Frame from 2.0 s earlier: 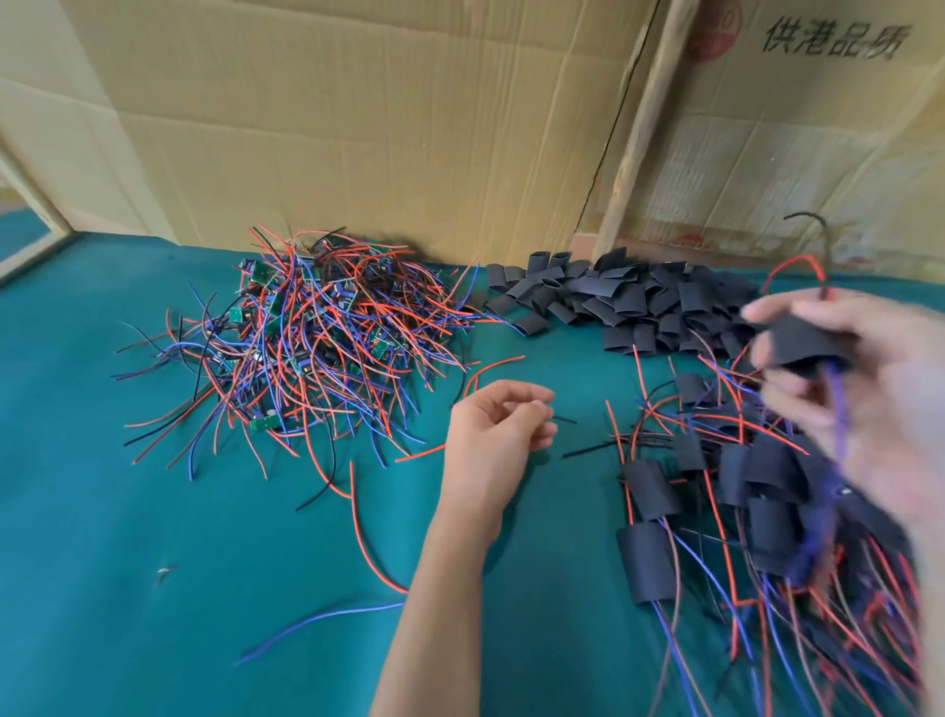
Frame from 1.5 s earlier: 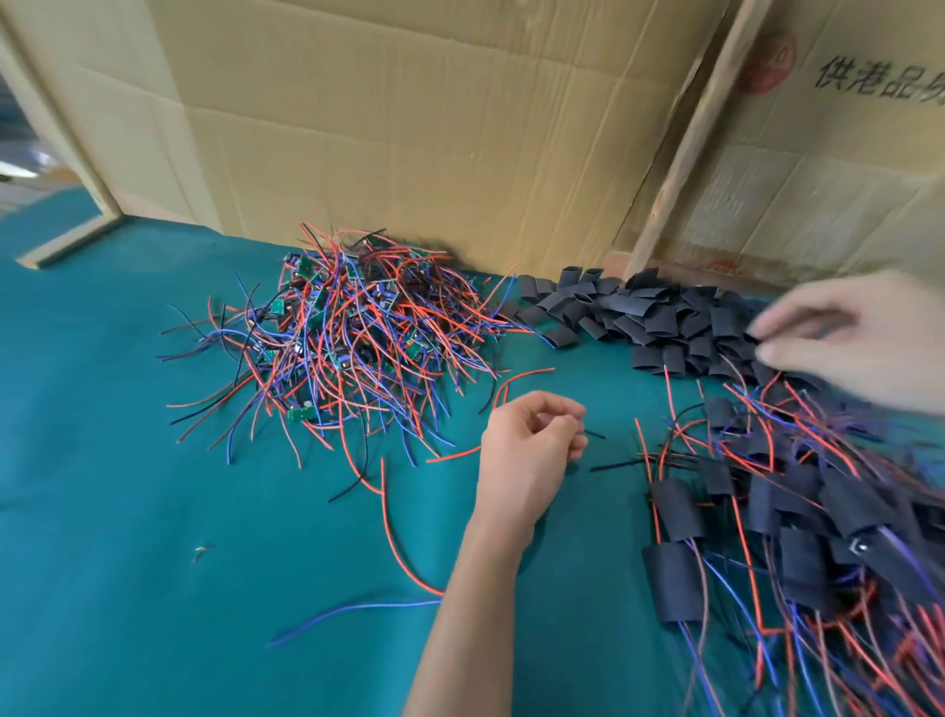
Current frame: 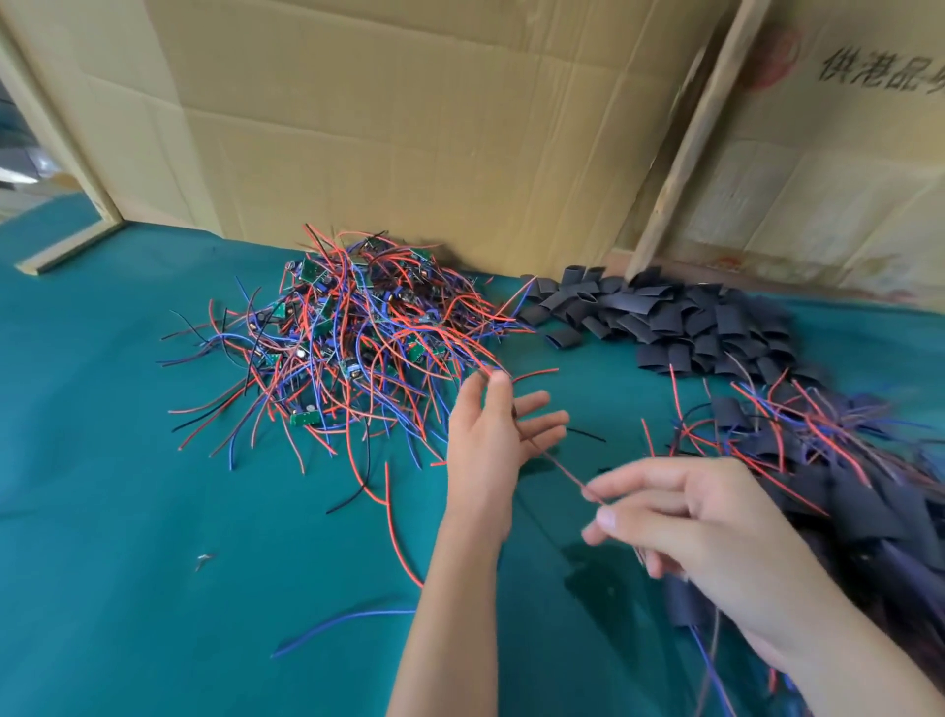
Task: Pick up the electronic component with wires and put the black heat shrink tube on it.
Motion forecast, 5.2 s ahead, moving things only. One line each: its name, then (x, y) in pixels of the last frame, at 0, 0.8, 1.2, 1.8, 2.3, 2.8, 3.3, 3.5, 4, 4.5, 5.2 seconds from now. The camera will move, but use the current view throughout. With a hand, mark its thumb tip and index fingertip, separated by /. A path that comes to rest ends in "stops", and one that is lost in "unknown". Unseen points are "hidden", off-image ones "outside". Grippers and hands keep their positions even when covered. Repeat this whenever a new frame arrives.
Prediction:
small circuit board with wires: (499, 409) (552, 431) (551, 427) (553, 434) (552, 433) (562, 437) (564, 435) (565, 434) (568, 436) (573, 441) (592, 436)
black heat shrink tube: hidden hidden (637, 375) (575, 392) (681, 345) (657, 346) (676, 344) (675, 348) (638, 376) (600, 420) (615, 408)
left hand: (500, 371)/(516, 378) (553, 410)/(572, 411) (551, 412)/(569, 406) (561, 415)/(588, 420) (552, 417)/(571, 413) (560, 422)/(584, 418) (570, 426)/(596, 421) (570, 424)/(597, 422) (580, 422)/(603, 419) (577, 450)/(591, 394) (607, 461)/(613, 426)
right hand: (596, 525)/(588, 507) (634, 351)/(676, 355) (651, 357)/(640, 351) (559, 409)/(582, 406) (670, 351)/(691, 321) (642, 351)/(664, 324) (676, 349)/(689, 328) (683, 353)/(685, 329) (632, 385)/(646, 352) (587, 422)/(595, 406) (601, 407)/(613, 398)

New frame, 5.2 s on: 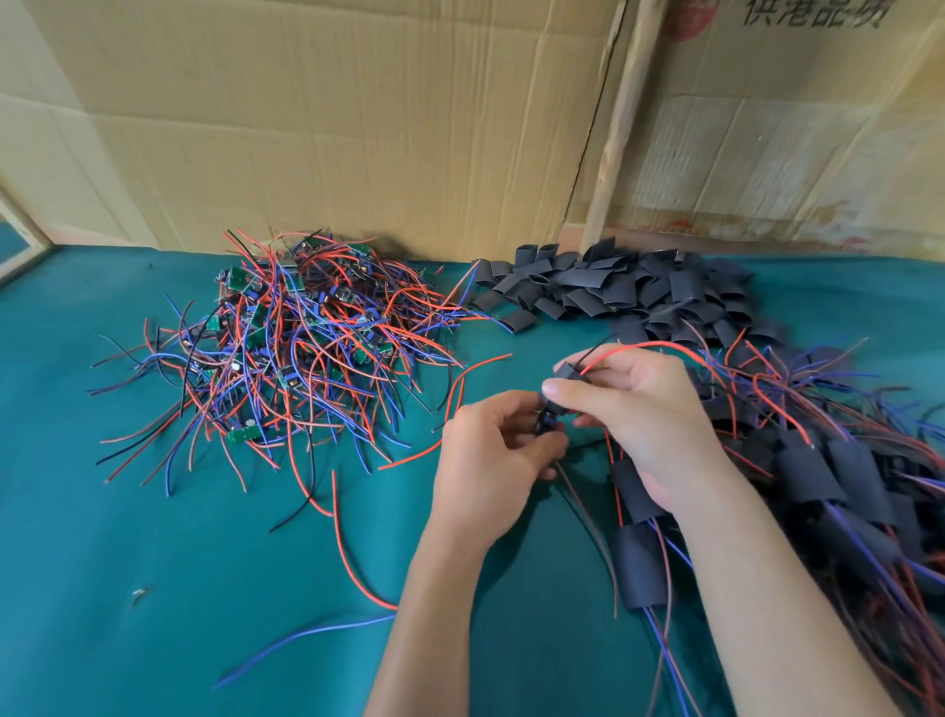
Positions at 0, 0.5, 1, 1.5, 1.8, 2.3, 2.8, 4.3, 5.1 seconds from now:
small circuit board with wires: (543, 420) (549, 402) (539, 406) (757, 416) hidden hidden hidden hidden hidden
black heat shrink tube: (561, 389) (574, 380) (547, 396) (755, 416) hidden hidden hidden hidden hidden
small circuit board with wires: hidden hidden hidden hidden hidden hidden (514, 386) (494, 428) (537, 439)
black heat shrink tube: hidden hidden hidden hidden hidden hidden hidden (608, 288) (634, 297)
left hand: (558, 444)/(561, 407) (534, 420)/(547, 403) (537, 408)/(526, 409) (439, 414)/(420, 383) (452, 413)/(408, 365) (492, 387)/(501, 367) (556, 424)/(582, 444) (497, 377)/(530, 387) (562, 411)/(578, 427)
right hand: (545, 389)/(556, 379) (565, 377)/(570, 370) (532, 391)/(527, 393) unknown

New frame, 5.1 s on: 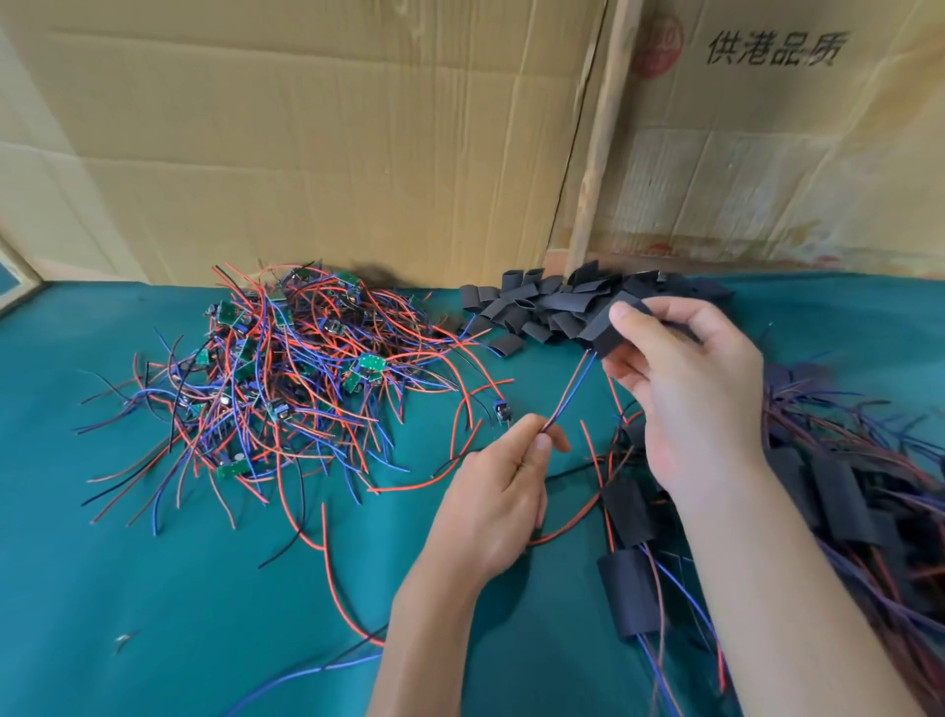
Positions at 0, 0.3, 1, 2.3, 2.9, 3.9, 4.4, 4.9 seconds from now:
small circuit board with wires: (524, 466) (520, 455) (507, 459) (512, 419) (516, 401) hidden hidden hidden
black heat shrink tube: (613, 324) (540, 387) (516, 422) (536, 386) (522, 387) hidden hidden hidden
small circuit board with wires: (502, 412) (502, 412) hidden hidden hidden (462, 401) (503, 391) (477, 474)
left hand: (548, 437)/(565, 452) (533, 427)/(552, 444) (517, 465)/(512, 376) (513, 412)/(511, 396) (516, 415)/(526, 443) (456, 409)/(466, 403) (490, 406)/(511, 420) (491, 420)/(505, 437)
right hand: (615, 312)/(635, 313) (527, 376)/(559, 339) (514, 410)/(505, 399) (552, 374)/(545, 359) (520, 394)/(514, 358) (635, 349)/(642, 344) (523, 379)/(504, 375) (562, 357)/(552, 342)

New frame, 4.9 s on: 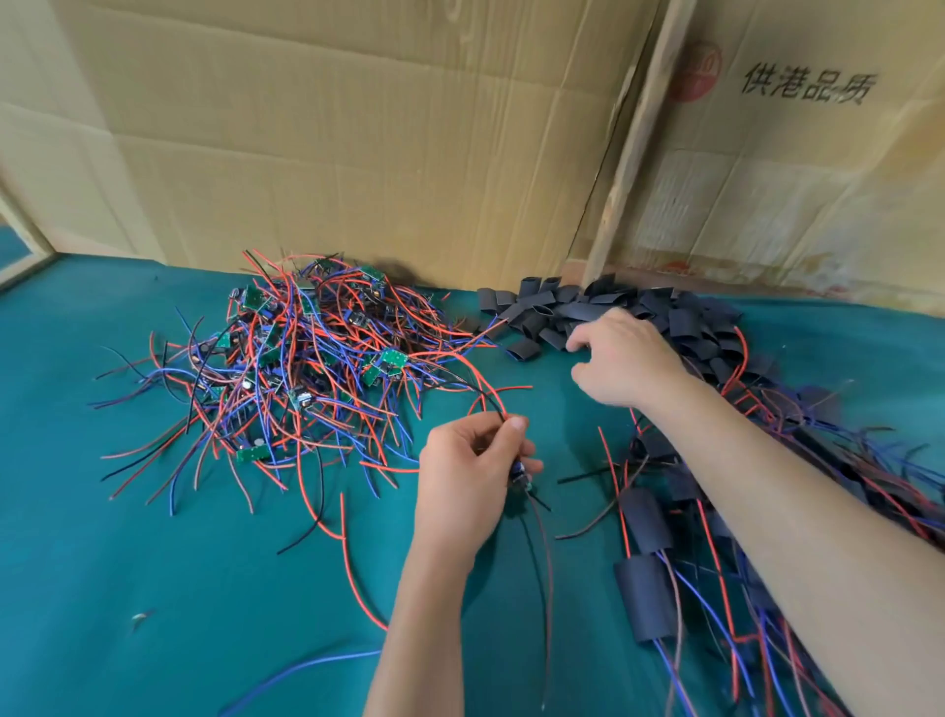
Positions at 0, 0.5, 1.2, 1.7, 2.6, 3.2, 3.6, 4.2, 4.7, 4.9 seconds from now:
small circuit board with wires: (518, 472) (521, 473) (537, 481) (532, 463) (517, 458) (509, 455) (524, 455) (531, 467) (539, 477) (542, 479)
black heat shrink tube: hidden (558, 418) (557, 442) (575, 405) (591, 342) (589, 363) (605, 358) (531, 412) (562, 433) (565, 432)
left hand: (514, 422)/(527, 439) (514, 434)/(525, 422) (528, 446)/(533, 439) (520, 398)/(553, 418) (523, 416)/(543, 390) (510, 408)/(528, 389) (529, 422)/(557, 406) (522, 446)/(549, 398) (554, 456)/(571, 460) (558, 458)/(578, 462)
right hand: (581, 365)/(570, 350) (560, 419)/(571, 415) (539, 456)/(529, 411) (575, 401)/(567, 383) (591, 344)/(622, 351) (594, 356)/(616, 370) (609, 358)/(627, 378) (527, 424)/(524, 412) (560, 400)/(546, 397) (572, 397)/(560, 397)

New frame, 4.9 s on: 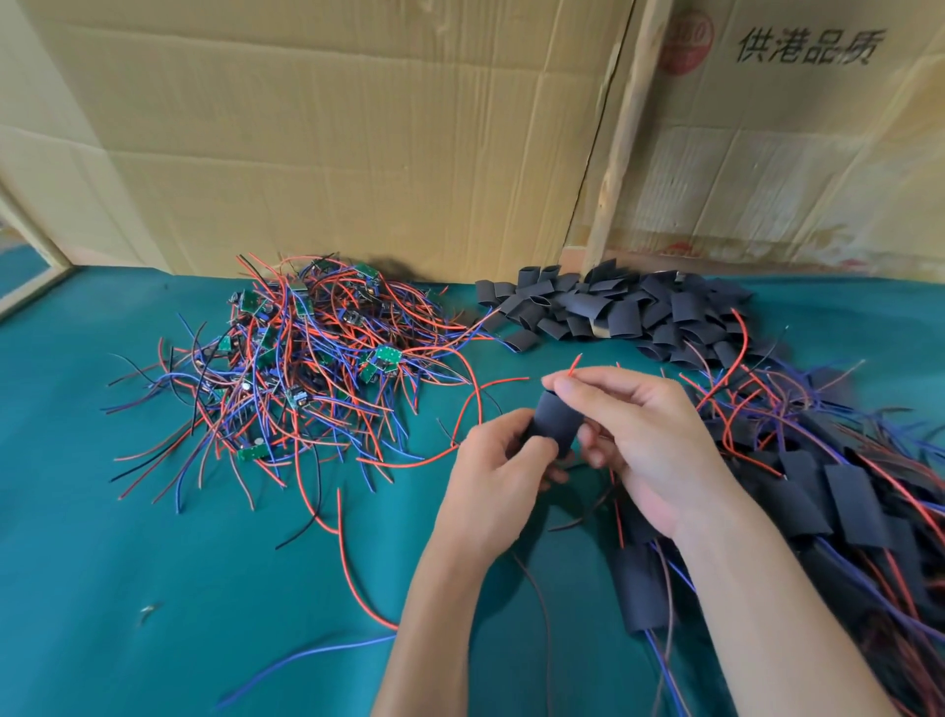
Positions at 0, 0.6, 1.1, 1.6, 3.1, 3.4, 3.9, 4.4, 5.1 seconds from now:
small circuit board with wires: (532, 470) (541, 484) (570, 473) (516, 412) (833, 473) stops
black heat shrink tube: (554, 423) (557, 415) (555, 418) (489, 386) (798, 451) stops
small circuit board with wires: (387, 355) (387, 355) (387, 355) (387, 355) (387, 355) (417, 390) (418, 424) (426, 424) (511, 448)
left hand: (546, 449)/(568, 453) (553, 425)/(574, 412) (562, 437)/(574, 419) (487, 389)/(510, 372) (522, 444)/(500, 425) (518, 428)/(528, 437) (470, 425)/(484, 430) (437, 390)/(458, 413) (512, 407)/(529, 430)
right hand: (559, 387)/(547, 387) (596, 359)/(600, 351) (566, 349)/(567, 341) (523, 426)/(531, 418) (689, 368)/(695, 342) (471, 379)/(463, 359) (469, 378)/(471, 389) (488, 382)/(489, 391) (594, 361)/(594, 335)

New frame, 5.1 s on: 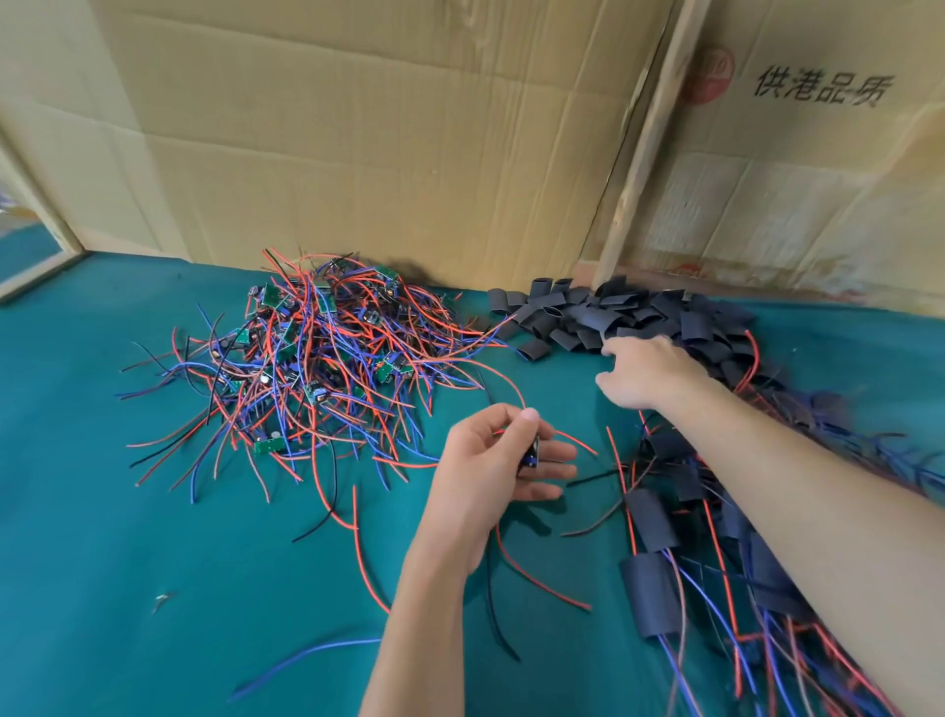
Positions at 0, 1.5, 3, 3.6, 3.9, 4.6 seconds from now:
small circuit board with wires: (529, 452) (502, 477) (516, 469) (531, 454) (549, 443) (567, 433)
black heat shrink tube: hidden (535, 427) (661, 314) (570, 393) (592, 399) (591, 403)
left hand: (531, 413)/(548, 436) (496, 438)/(512, 419) (527, 424)/(547, 436) (542, 439)/(555, 411) (541, 463)/(546, 402) (556, 435)/(553, 407)
right hand: (603, 373)/(604, 348) (530, 443)/(518, 412) (664, 309)/(685, 289) (562, 394)/(574, 370) (590, 395)/(601, 375) (600, 398)/(594, 376)

